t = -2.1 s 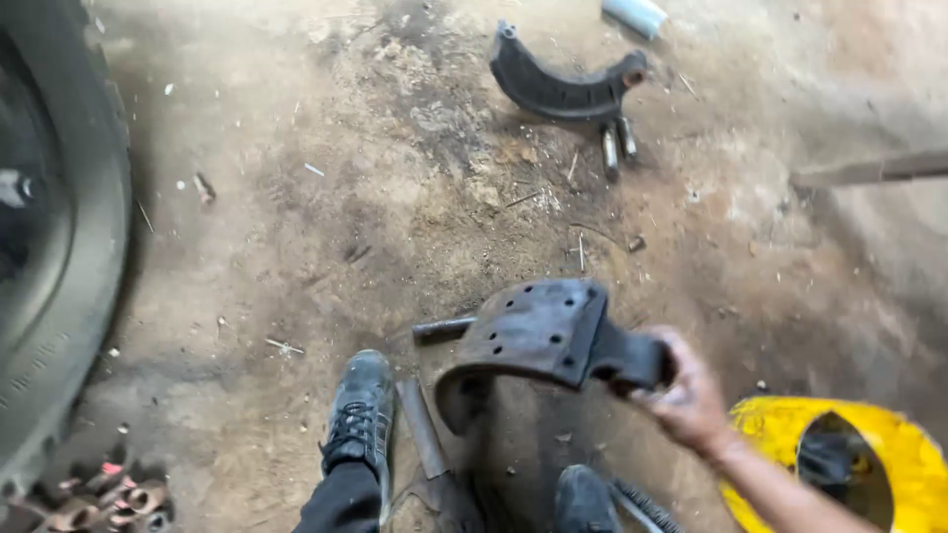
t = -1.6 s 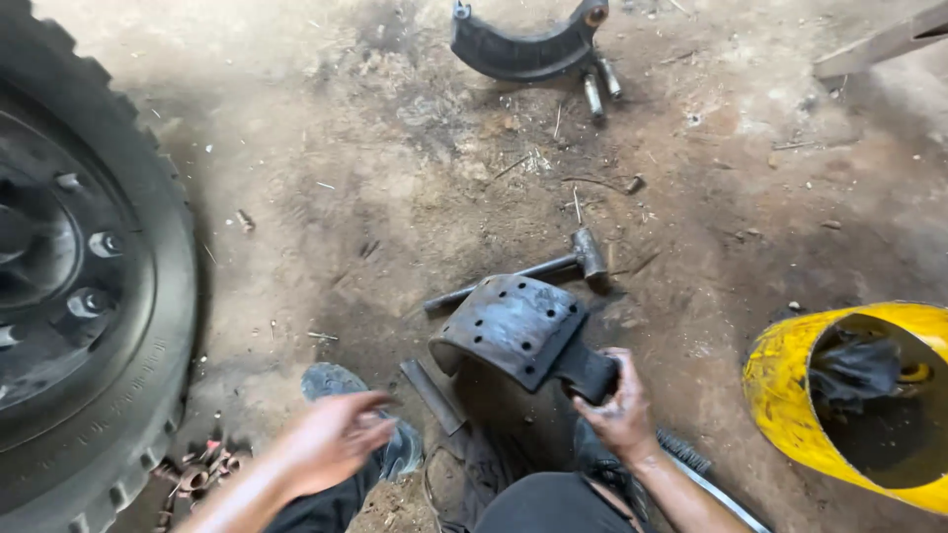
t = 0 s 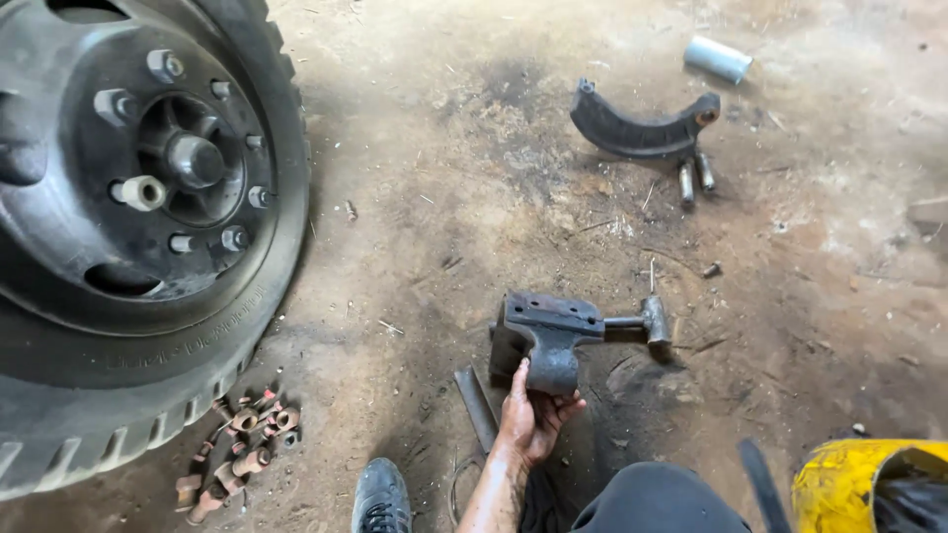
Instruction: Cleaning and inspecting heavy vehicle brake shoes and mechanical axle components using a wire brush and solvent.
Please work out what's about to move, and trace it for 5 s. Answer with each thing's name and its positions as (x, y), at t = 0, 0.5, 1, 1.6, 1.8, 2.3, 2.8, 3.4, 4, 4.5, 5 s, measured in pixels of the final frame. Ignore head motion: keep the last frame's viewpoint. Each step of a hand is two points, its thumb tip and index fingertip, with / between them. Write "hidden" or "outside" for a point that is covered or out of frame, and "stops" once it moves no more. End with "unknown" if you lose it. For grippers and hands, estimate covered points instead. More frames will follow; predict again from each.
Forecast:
curved metal brake shoe: (545, 335) (537, 357) (534, 365) (534, 365) (535, 363) (538, 358) (530, 350) (540, 348) (521, 355) (526, 349) (517, 363)
black wire brush: (764, 489) (577, 324) (567, 336) (571, 342) (727, 380) (766, 376) (721, 379) (740, 398) (730, 450) (609, 337) (598, 357)
left hand: (521, 362)/(562, 372) (532, 376)/(576, 385) (528, 376)/(570, 377) (528, 380)/(574, 381) (530, 386)/(565, 380) (530, 385)/(567, 380) (526, 378)/(565, 377) (538, 373)/(575, 373) (543, 383)/(565, 374) (575, 401)/(593, 403) (555, 395)/(563, 387)
right hand: (765, 520)/(761, 514) (594, 345)/(609, 333) (603, 361)/(621, 354) (590, 366)/(606, 356) (741, 406)/(757, 384) (782, 433)/(785, 413) (726, 432)/(747, 427) (742, 470)/(762, 445) outside/(735, 484) (616, 406)/(599, 361) (587, 411)/(578, 365)

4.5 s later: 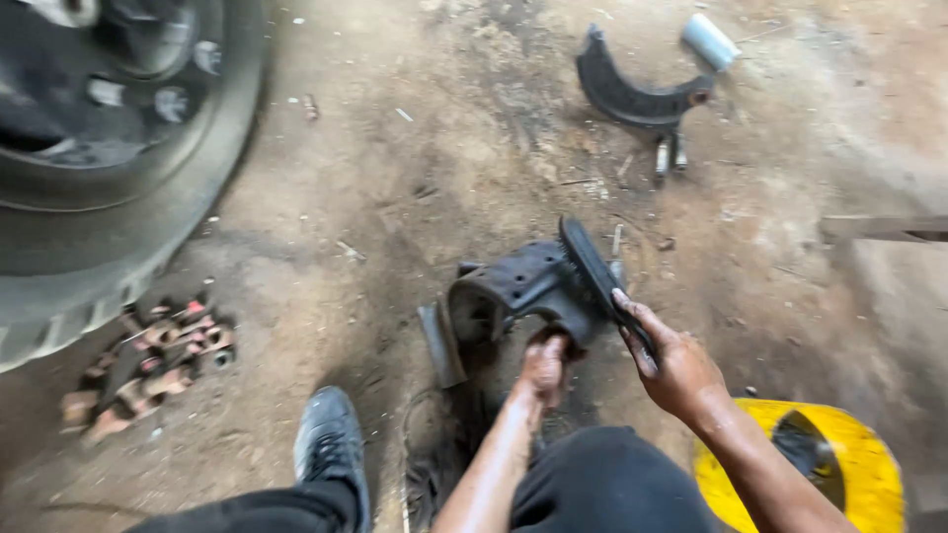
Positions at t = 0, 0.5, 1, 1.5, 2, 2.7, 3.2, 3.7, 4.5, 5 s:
curved metal brake shoe: (521, 293) (514, 306) (516, 307) (528, 305) (517, 298) (521, 305) (531, 311) (520, 288) (503, 309) (517, 306)
black wire brush: (607, 292) (598, 306) (652, 315) (658, 349) (639, 360) (615, 331) (694, 300) (616, 361) (565, 314) (594, 316)
left hand: (566, 348)/(579, 352) (551, 341)/(559, 333) (551, 346)/(558, 344) (564, 356)/(573, 351) (553, 350)/(558, 354) (561, 348)/(567, 346) (561, 347)/(571, 357) (554, 324)/(561, 319) (560, 347)/(572, 337) (565, 347)/(573, 336)
right hand: (636, 354)/(626, 310) (622, 354)/(617, 309) (664, 370)/(669, 320) (670, 411)/(664, 346) (657, 404)/(646, 348) (650, 375)/(643, 325) (715, 353)/(707, 300) (626, 412)/(634, 360) (606, 359)/(578, 307) (614, 358)/(600, 304)

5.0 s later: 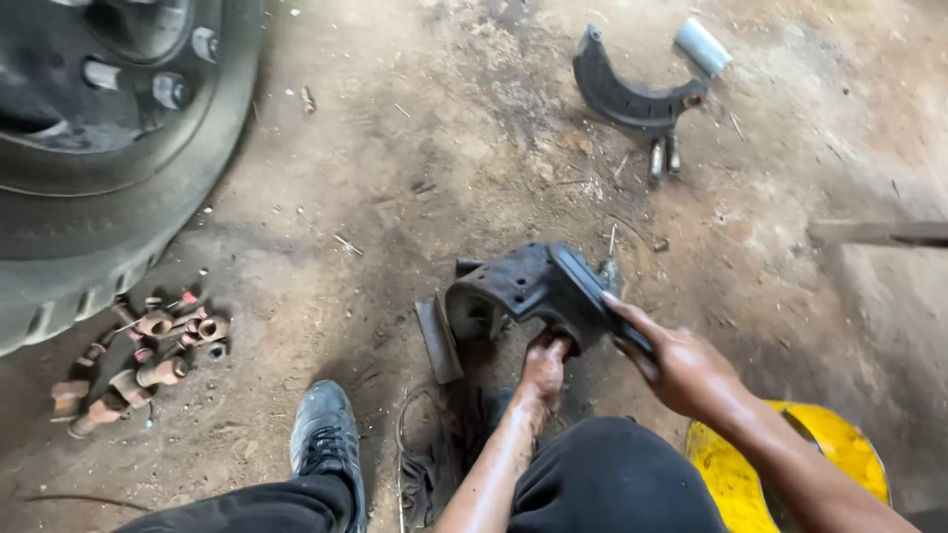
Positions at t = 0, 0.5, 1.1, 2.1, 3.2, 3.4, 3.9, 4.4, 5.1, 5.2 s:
curved metal brake shoe: (521, 293) (530, 303) (518, 299) (538, 316) (532, 306) (531, 316) stops
black wire brush: (601, 302) (678, 300) (629, 278) (651, 310) (572, 325) (679, 328) (588, 308) (613, 339) (581, 333) (587, 310)
left hand: (567, 336)/(574, 327) (566, 351)/(575, 340) (552, 354)/(566, 347) (552, 348)/(567, 348) (548, 356)/(563, 354) (546, 351)/(562, 349) (545, 358)/(560, 353) (542, 352)/(554, 344) (547, 357)/(560, 350) (550, 359)/(566, 365)
right hand: (618, 344)/(608, 290) (691, 304)/(712, 274) (636, 296)/(646, 254) (649, 305)/(666, 274) (579, 335)/(610, 301) (687, 331)/(705, 303) (607, 306)/(625, 274) (639, 333)/(650, 312) (610, 325)/(621, 311) (608, 316)/(624, 298)

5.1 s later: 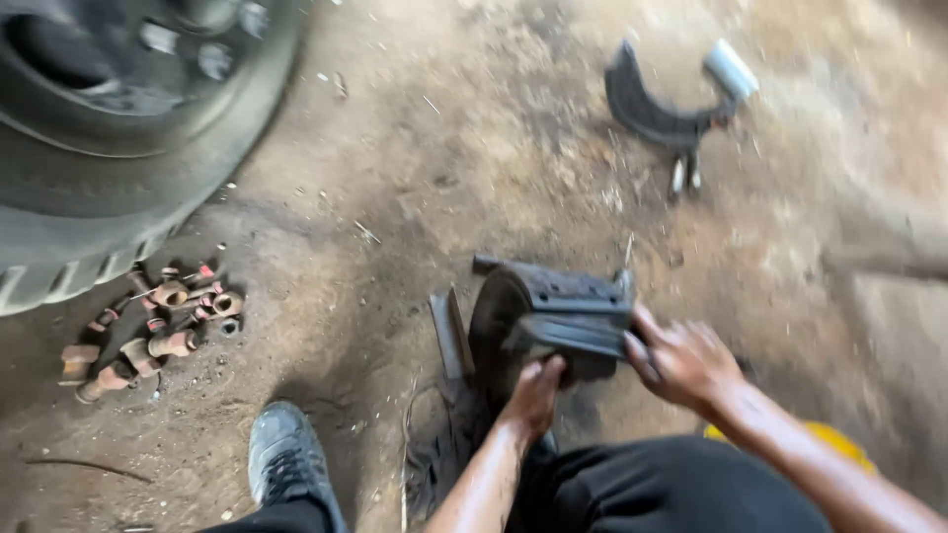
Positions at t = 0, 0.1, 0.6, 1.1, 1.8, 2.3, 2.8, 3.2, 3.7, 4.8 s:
black wire brush: (604, 341) (611, 318) (691, 377) (627, 340) (630, 341) (643, 342) (639, 340) (627, 356) (659, 350) (673, 348)
right hand: (636, 335)/(646, 320) (634, 325)/(649, 307) (725, 426)/(710, 360) (660, 384)/(627, 333) (660, 387)/(634, 337) (683, 395)/(655, 348) (685, 373)/(651, 332) (698, 383)/(653, 331) (680, 394)/(651, 345) (697, 386)/(667, 333)

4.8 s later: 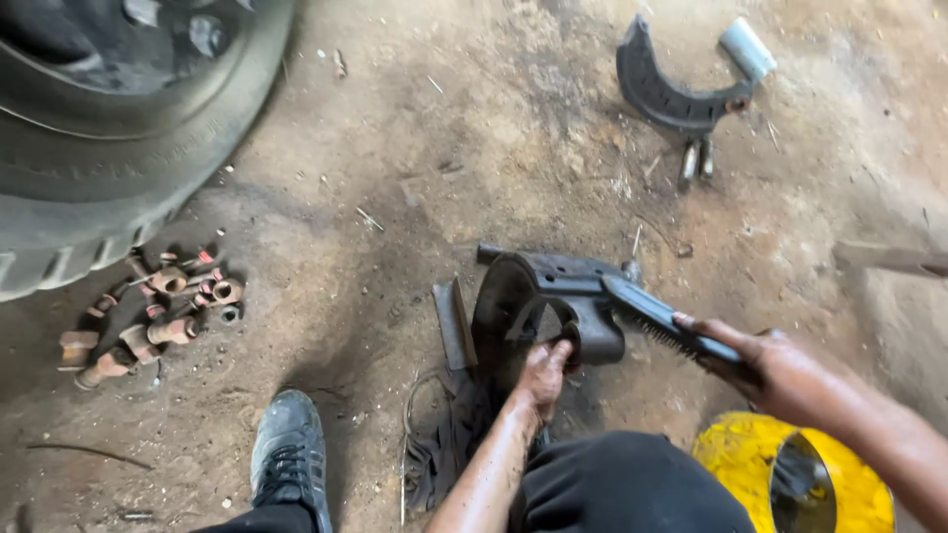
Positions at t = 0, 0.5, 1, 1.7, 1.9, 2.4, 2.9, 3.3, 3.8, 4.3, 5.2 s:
curved metal brake shoe: (548, 303) (539, 304) (543, 296) (549, 304) (544, 303) (543, 314) (550, 305) (546, 304) (547, 312) (552, 329) (555, 328)
black wire brush: (678, 327) (663, 312) (604, 332) (611, 297) (686, 295) (722, 306) (657, 261) (621, 251) (682, 284) (670, 308) (595, 286)
left hand: (567, 341)/(578, 342) (560, 338)/(572, 337) (560, 336)/(575, 337) (565, 339)/(582, 339) (558, 336)/(571, 338) (556, 344)/(565, 342) (565, 342)/(579, 339) (562, 342)/(577, 342) (558, 352)/(571, 349) (562, 386)/(570, 366) (575, 380)/(584, 372)
right hand: (702, 366)/(672, 313) (711, 367)/(671, 315) (627, 374)/(603, 322) (645, 339)/(614, 290) (730, 325)/(689, 282) (748, 335)/(716, 291) (666, 305)/(653, 255) (643, 294)/(623, 247) (708, 306)/(680, 277) (698, 339)/(680, 290) (624, 318)/(594, 272)

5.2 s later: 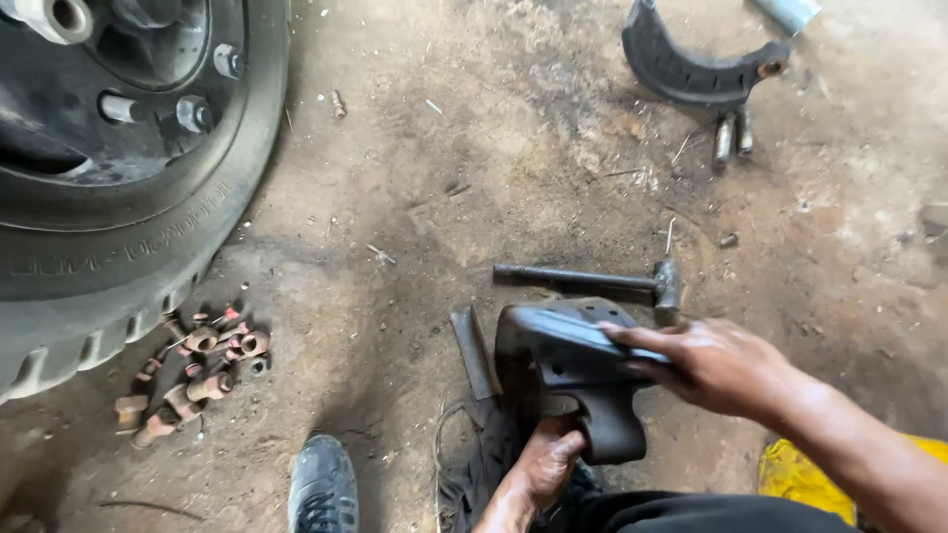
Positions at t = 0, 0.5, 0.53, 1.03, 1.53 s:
curved metal brake shoe: (572, 373) (575, 367) (575, 362) (581, 298) (599, 304)
black wire brush: (595, 338) (704, 316) (718, 314) (716, 503) (705, 469)
left hand: (596, 433)/(609, 421) (589, 432)/(604, 414) (588, 429)/(602, 410) (565, 330)/(590, 327) (571, 330)/(598, 328)
right hand: (633, 371)/(592, 322) (735, 345)/(713, 307) (743, 348)/(726, 309) outside/(730, 498) (693, 479)/(708, 449)

